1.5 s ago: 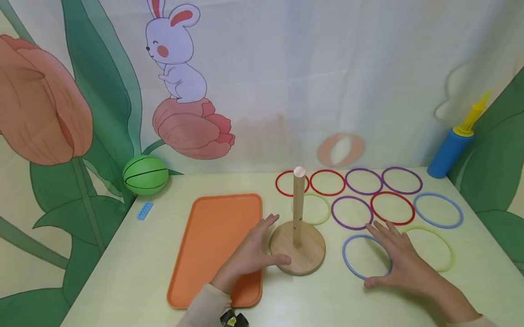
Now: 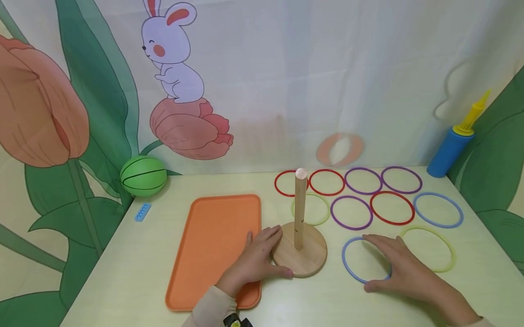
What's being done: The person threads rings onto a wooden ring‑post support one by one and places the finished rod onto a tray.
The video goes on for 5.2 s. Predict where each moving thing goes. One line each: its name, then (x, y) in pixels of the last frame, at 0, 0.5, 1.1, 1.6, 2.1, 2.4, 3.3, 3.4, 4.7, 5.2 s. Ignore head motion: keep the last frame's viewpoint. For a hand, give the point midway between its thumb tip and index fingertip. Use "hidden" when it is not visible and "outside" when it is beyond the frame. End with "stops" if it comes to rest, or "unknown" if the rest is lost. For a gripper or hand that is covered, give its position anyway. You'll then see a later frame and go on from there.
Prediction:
blue plastic ring: (367, 261) (366, 259) (363, 253) (363, 235) (366, 222) (365, 214) (356, 193) (354, 190) (318, 181) (310, 187)
right hand: (354, 253) (354, 251) (353, 246) (356, 230) (358, 222) (361, 219) (357, 203) (355, 200) (321, 191) (314, 196)

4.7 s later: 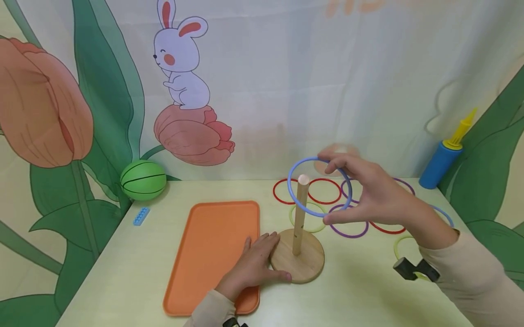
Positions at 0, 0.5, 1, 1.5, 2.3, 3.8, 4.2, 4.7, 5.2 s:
blue plastic ring: (320, 187) (312, 193) (309, 202) (307, 210) (306, 224) (303, 243) (303, 247) (302, 251) (300, 254)
right hand: (322, 197) (315, 202) (311, 209) (311, 217) (309, 230) (302, 247) (305, 253) (304, 258) (301, 261)

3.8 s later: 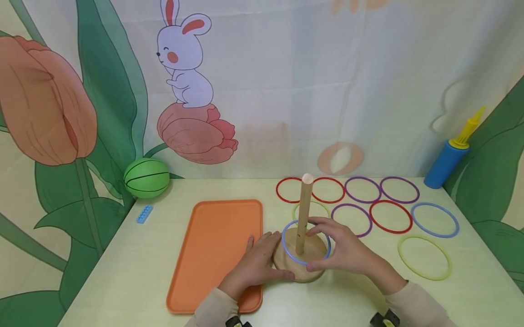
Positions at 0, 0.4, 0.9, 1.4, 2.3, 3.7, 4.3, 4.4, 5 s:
blue plastic ring: (306, 243) (306, 247) (304, 250) (303, 253) stops
right hand: (305, 247) (308, 252) (307, 257) (304, 260) (300, 256) (417, 251) (413, 255) stops

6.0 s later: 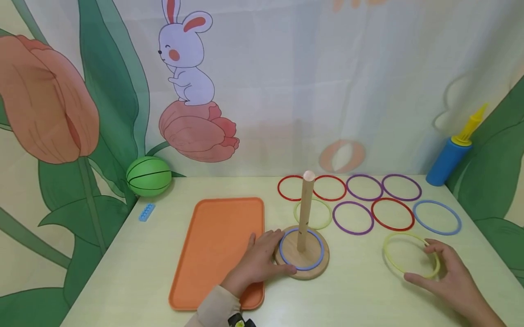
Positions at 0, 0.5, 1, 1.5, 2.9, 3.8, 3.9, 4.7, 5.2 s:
yellow-green plastic ring: (412, 256) (406, 254) (397, 249) (395, 241) (381, 212) (371, 189) (368, 186) (335, 179) (321, 185)
right hand: (402, 254) (398, 254) (393, 252) (391, 247) (383, 225) (373, 205) (370, 204) (344, 195) (332, 200)

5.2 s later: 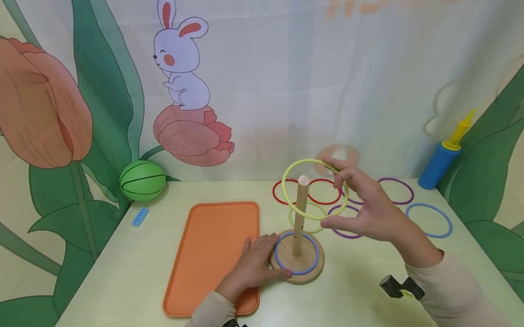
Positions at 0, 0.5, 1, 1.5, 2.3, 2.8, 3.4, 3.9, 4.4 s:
yellow-green plastic ring: (315, 190) (311, 201) (309, 220) (308, 233) (304, 244) (302, 248) (299, 250) stops
right hand: (326, 204) (321, 213) (318, 231) (319, 245) (313, 255) (311, 258) (307, 260) (304, 261) (300, 258)

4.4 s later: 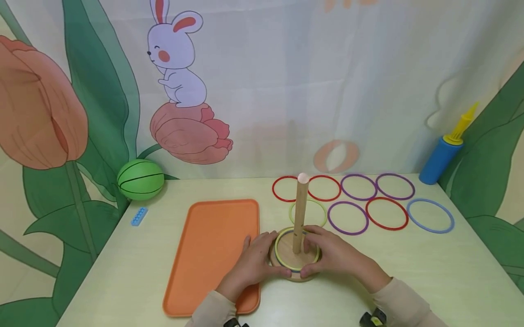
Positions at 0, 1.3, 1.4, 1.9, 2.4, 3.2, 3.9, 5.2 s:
blue plastic ring: (431, 215) (431, 215) (431, 215) (431, 215) (434, 223) (436, 223) (434, 223) (423, 195)
right hand: (300, 256) (344, 230) (360, 223) (419, 220) (419, 230) (420, 230) (418, 229) (411, 206)

